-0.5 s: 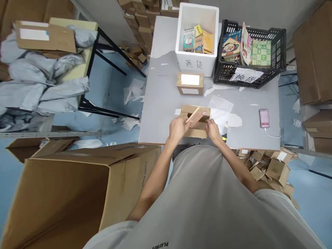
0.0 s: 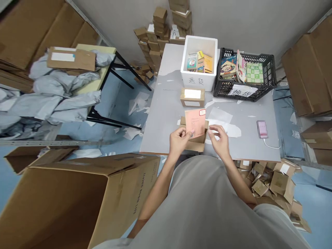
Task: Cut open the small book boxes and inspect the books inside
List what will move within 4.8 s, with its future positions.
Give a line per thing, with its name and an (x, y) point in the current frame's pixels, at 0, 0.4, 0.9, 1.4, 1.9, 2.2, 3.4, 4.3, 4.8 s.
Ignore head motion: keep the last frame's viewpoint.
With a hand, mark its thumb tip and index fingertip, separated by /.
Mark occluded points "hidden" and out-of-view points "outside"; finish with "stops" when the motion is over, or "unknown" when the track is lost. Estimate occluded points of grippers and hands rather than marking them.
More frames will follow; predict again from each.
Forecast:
pink children's book: (195, 123) (201, 124) (202, 128) (203, 130) (201, 129) (201, 131) (202, 130) (202, 125) (200, 131)
left hand: (195, 130)/(189, 137) (206, 137)/(207, 134) (189, 134)/(190, 133) (190, 132)/(189, 129) (203, 140)/(198, 131) (195, 133)/(193, 132) (192, 134)/(192, 135) (203, 140)/(205, 136) (194, 135)/(193, 134)
right hand: (208, 131)/(208, 128) (204, 131)/(206, 132) (210, 131)/(208, 130) (211, 134)/(209, 134) (202, 140)/(198, 133) (205, 136)/(203, 133) (208, 132)/(206, 130) (201, 134)/(200, 132) (209, 132)/(204, 133)

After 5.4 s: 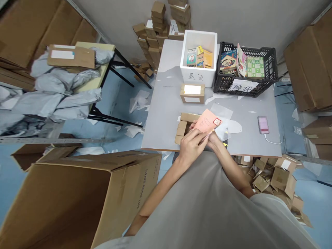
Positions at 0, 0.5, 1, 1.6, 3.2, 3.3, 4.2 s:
pink children's book: (207, 123) (194, 117) (189, 122) (196, 123) (201, 117) (202, 120) (193, 123)
left hand: (207, 135)/(210, 135) (188, 120)/(185, 116) (197, 121)/(199, 122) (188, 125)/(184, 124) (206, 131)/(211, 128) (208, 131)/(213, 129) (199, 122)/(201, 126)
right hand: (201, 119)/(193, 123) (203, 119)/(201, 120) (188, 135)/(186, 137) (205, 122)/(201, 120) (199, 125)/(194, 125) (200, 126)/(195, 126) (190, 131)/(189, 133)

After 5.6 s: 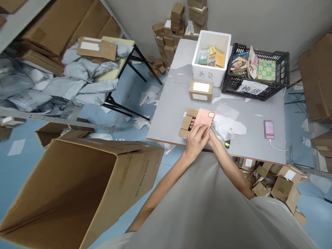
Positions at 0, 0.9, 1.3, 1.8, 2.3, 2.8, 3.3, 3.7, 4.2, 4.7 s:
pink children's book: (204, 120) (192, 132) (197, 138) (194, 139) (195, 144) (198, 120) (209, 80) (218, 59) stops
white wrapping sheet: (224, 120) (224, 120) (224, 120) (224, 120) (224, 120) (224, 120) (224, 120) (224, 120) (223, 116) (225, 130)
left hand: (207, 130)/(209, 126) (181, 155)/(185, 156) (183, 174)/(189, 168) (171, 176)/(164, 160) (176, 161)/(177, 159) (186, 118)/(189, 114) (206, 72)/(205, 69) (187, 95)/(187, 92) (202, 120)/(205, 118) (216, 130)/(217, 115)

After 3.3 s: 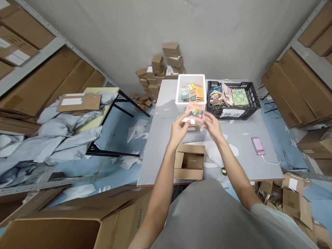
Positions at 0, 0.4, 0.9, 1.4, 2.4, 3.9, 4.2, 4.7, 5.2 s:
pink children's book: (195, 113) (199, 94) stops
white wrapping sheet: (214, 149) (214, 149) (215, 142) (219, 167) (199, 167) (199, 170) (193, 159) (187, 163) (190, 162)
left hand: (190, 119)/(188, 114) (176, 136)/(176, 132) (196, 156)/(198, 152) (211, 169)/(208, 149) (186, 164)/(186, 161) (200, 173)/(192, 156) (192, 163)/(191, 156) (188, 166)/(187, 159) (177, 169)/(176, 162)
right hand: (201, 117)/(202, 113) (210, 134)/(213, 131) (212, 149)/(211, 149) (209, 151)/(207, 153) (211, 159)/(210, 160) (201, 165)/(199, 164) (195, 164)/(194, 152) (191, 163)/(189, 161) (193, 169)/(191, 166)

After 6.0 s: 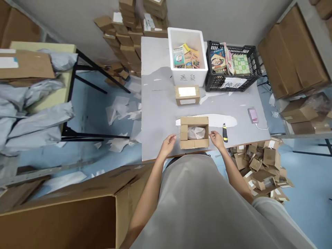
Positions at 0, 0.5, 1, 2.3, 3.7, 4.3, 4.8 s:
opened small cardboard box: (194, 132) (204, 137) (233, 159) outside hidden hidden hidden
white wrapping sheet: (196, 133) (208, 139) (238, 162) outside hidden hidden hidden
left hand: (175, 136)/(176, 135) (189, 136)/(192, 138) (220, 153)/(220, 155) outside outside (113, 239)/(121, 237) (120, 229)/(129, 225)
right hand: (209, 133)/(209, 133) (218, 144)/(219, 143) unknown

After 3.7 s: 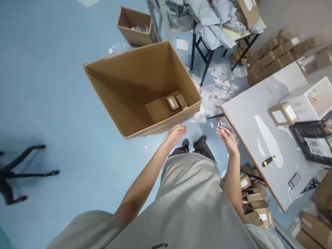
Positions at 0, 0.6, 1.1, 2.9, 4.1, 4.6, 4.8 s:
small sealed box with white label: (186, 109) (186, 109) (186, 109) (186, 109) (183, 113) (171, 110) (166, 102)
left hand: (184, 127)/(183, 127) (168, 112)/(170, 117) (171, 114)/(174, 118) (171, 114)/(172, 116) unknown
right hand: (221, 129)/(218, 127) (185, 96)/(186, 98) (186, 104)/(187, 107) (182, 103)/(185, 104) (185, 112)/(187, 112) (175, 108)/(176, 108) (172, 101)/(172, 101)

